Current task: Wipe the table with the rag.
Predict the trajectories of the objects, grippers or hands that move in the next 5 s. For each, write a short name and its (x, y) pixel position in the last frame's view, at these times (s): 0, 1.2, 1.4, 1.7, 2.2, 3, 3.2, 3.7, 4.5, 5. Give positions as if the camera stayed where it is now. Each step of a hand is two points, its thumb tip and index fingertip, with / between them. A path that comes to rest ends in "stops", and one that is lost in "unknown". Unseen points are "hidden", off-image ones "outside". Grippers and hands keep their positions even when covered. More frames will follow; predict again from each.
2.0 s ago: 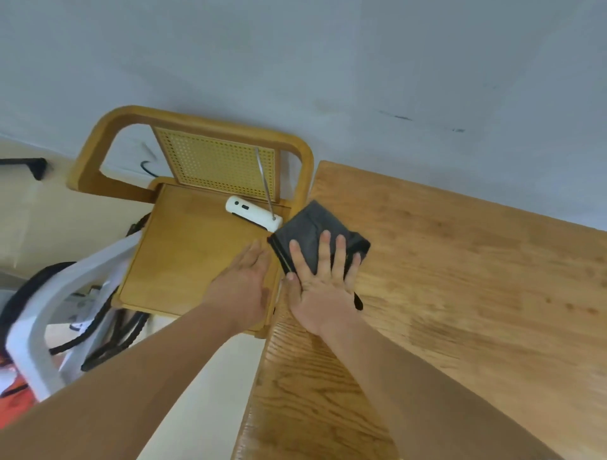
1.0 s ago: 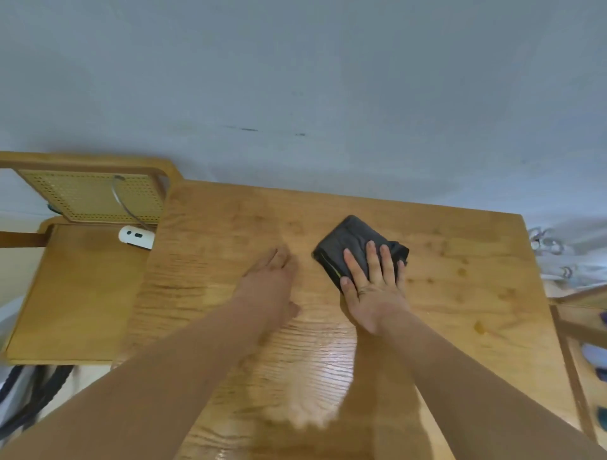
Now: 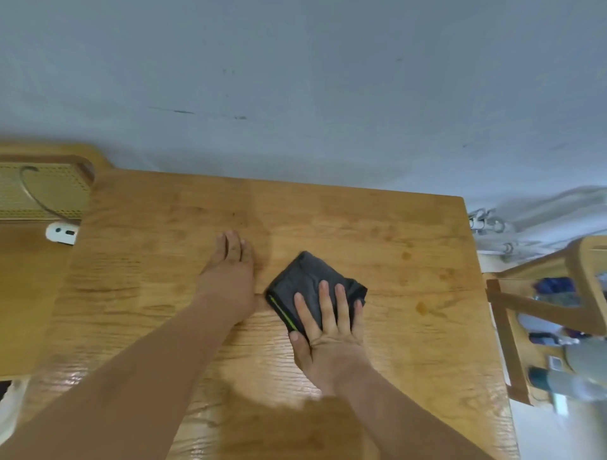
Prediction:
dark gray rag with green lining: (314, 295) (376, 308) (416, 327) (446, 267) (415, 217) (441, 255) (435, 244) (451, 211) (339, 324) (287, 298)
left hand: (277, 297)/(244, 234) (283, 300)/(278, 230) (345, 304)/(337, 236) (372, 324)/(343, 238) (373, 323)/(347, 236) (377, 322)/(349, 235) (376, 321)/(348, 233) (374, 320)/(348, 235) (292, 357)/(288, 305) (219, 398)/(211, 342)
right hand: (297, 330)/(302, 293) (368, 345)/(361, 309) (416, 357)/(402, 323) (433, 289)/(434, 260) (395, 240)/(396, 213) (430, 280)/(425, 252) (425, 245)/(422, 230) (440, 212)/(444, 195) (315, 335)/(329, 302) (262, 313)/(275, 279)

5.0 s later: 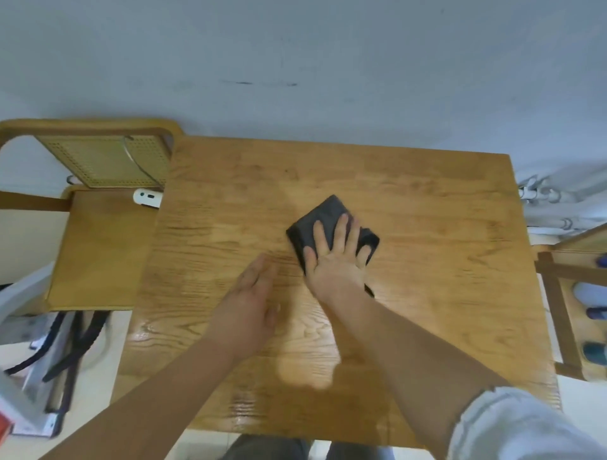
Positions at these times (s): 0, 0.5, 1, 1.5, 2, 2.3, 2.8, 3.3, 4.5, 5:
dark gray rag with green lining: (332, 236) (323, 328) (439, 336) (466, 377) (530, 270) (523, 264) (500, 178) (524, 244) (551, 380) (553, 458)
left hand: (278, 304)/(271, 262) (333, 351)/(325, 309) (475, 359)/(456, 322) (480, 418)/(478, 377) (546, 311)/(560, 286) (478, 247)/(474, 211) (459, 246)/(460, 197) (464, 245)/(463, 197) (531, 331)/(534, 296) (524, 449)/(521, 402)
right hand: (311, 246)/(321, 221) (390, 337)/(379, 308) (569, 374)/(557, 349) (569, 343)/(563, 347) (568, 283)/(553, 263) (514, 268)/(518, 244) (490, 165)/(516, 151) (519, 229)/(521, 219) (546, 366)/(537, 361) (558, 439)/(544, 430)

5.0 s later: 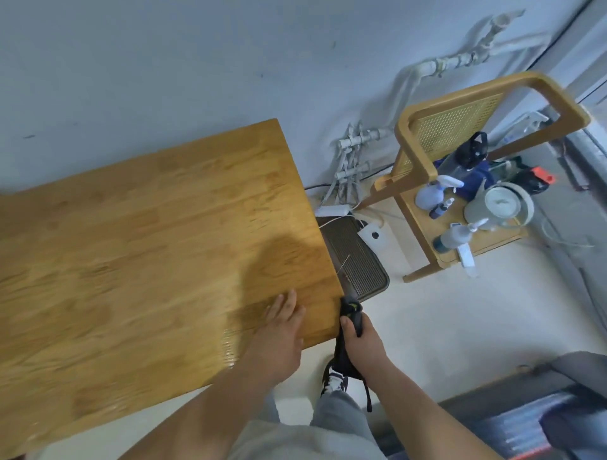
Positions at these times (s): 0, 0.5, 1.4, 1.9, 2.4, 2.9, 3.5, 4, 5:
dark gray rag with green lining: (349, 334) (294, 351) (341, 334) (235, 375) (49, 442) (114, 418) outside outside outside
left hand: (301, 335)/(303, 302) (205, 363)/(224, 328) (199, 375)/(218, 347) (103, 387)/(128, 360) outside outside outside outside outside
right hand: (344, 318)/(346, 317) (293, 342)/(306, 347) (342, 325)/(353, 332) (229, 367)/(253, 375) (40, 437)/(74, 442) (106, 408)/(131, 416) outside outside (5, 401)/(6, 347)

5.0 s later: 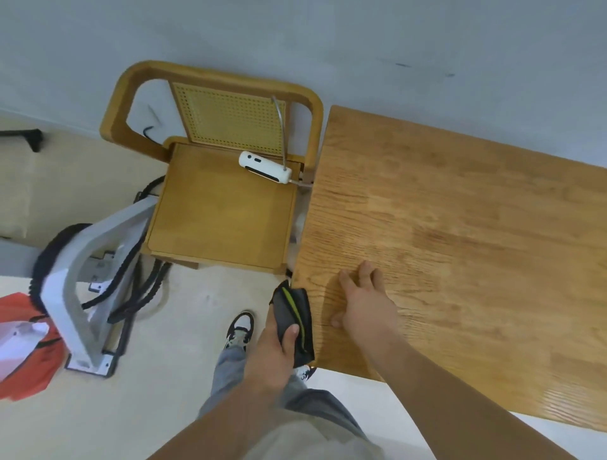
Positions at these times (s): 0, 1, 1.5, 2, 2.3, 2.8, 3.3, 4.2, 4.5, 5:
dark gray rag with green lining: (294, 322) (307, 266) (312, 231) (335, 118) (334, 129) (354, 115) (446, 137) (425, 124) (415, 128) (442, 133)
left hand: (292, 322)/(275, 300) (306, 260)/(284, 252) (318, 238)/(297, 217) (340, 123)/(321, 108) (336, 142)/(325, 119) (356, 109)/(356, 109) (453, 131)/(448, 136) (433, 136)/(438, 117) (422, 148)/(426, 124) (451, 150)/(454, 127)
right hand: (336, 316)/(344, 264) (346, 294)/(354, 275) (357, 195)/(367, 133) (359, 192)/(370, 127) (356, 194)/(369, 126) (401, 177)/(423, 129) (403, 180)/(428, 134) (400, 176)/(453, 121) (476, 184)/(495, 146) (496, 196)/(496, 151)

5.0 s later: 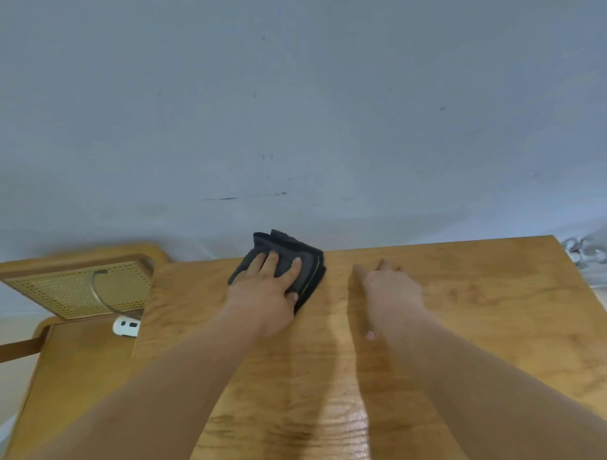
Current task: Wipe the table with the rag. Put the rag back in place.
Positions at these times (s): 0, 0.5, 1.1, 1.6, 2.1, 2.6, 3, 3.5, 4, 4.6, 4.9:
dark gray rag with green lining: (281, 268) (362, 252) (258, 259) (344, 254) (494, 242) (490, 242) (548, 244) outside outside hidden hidden
left hand: (297, 288)/(298, 253) (367, 250)/(370, 245) (272, 252)/(266, 252) (347, 252)/(343, 241) (511, 243)/(495, 232) (506, 234)/(485, 238) (569, 239)/(546, 239) outside outside unknown
right hand: (375, 334)/(362, 264) (371, 337)/(371, 257) (372, 335)/(371, 258) (379, 332)/(381, 259) (555, 326)/(553, 261) (555, 323)/(551, 261) outside/(594, 272) outside outside unknown

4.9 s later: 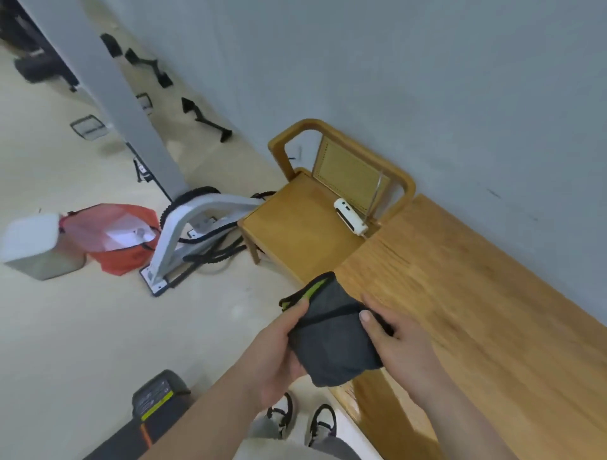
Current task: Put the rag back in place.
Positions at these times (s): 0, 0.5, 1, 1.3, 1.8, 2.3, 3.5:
dark gray rag with green lining: (334, 332) (247, 312) (117, 257) (89, 217) (33, 181) outside (5, 235)
left hand: (305, 299)/(332, 305) (221, 285)/(246, 286) (83, 233)/(114, 238) (45, 192)/(73, 192) outside/(18, 167) outside outside
right hand: (362, 308)/(358, 288) (246, 253)/(240, 254) (126, 212)/(129, 229) (93, 184)/(97, 208) (34, 173)/(43, 176) outside (13, 228)/(16, 224)

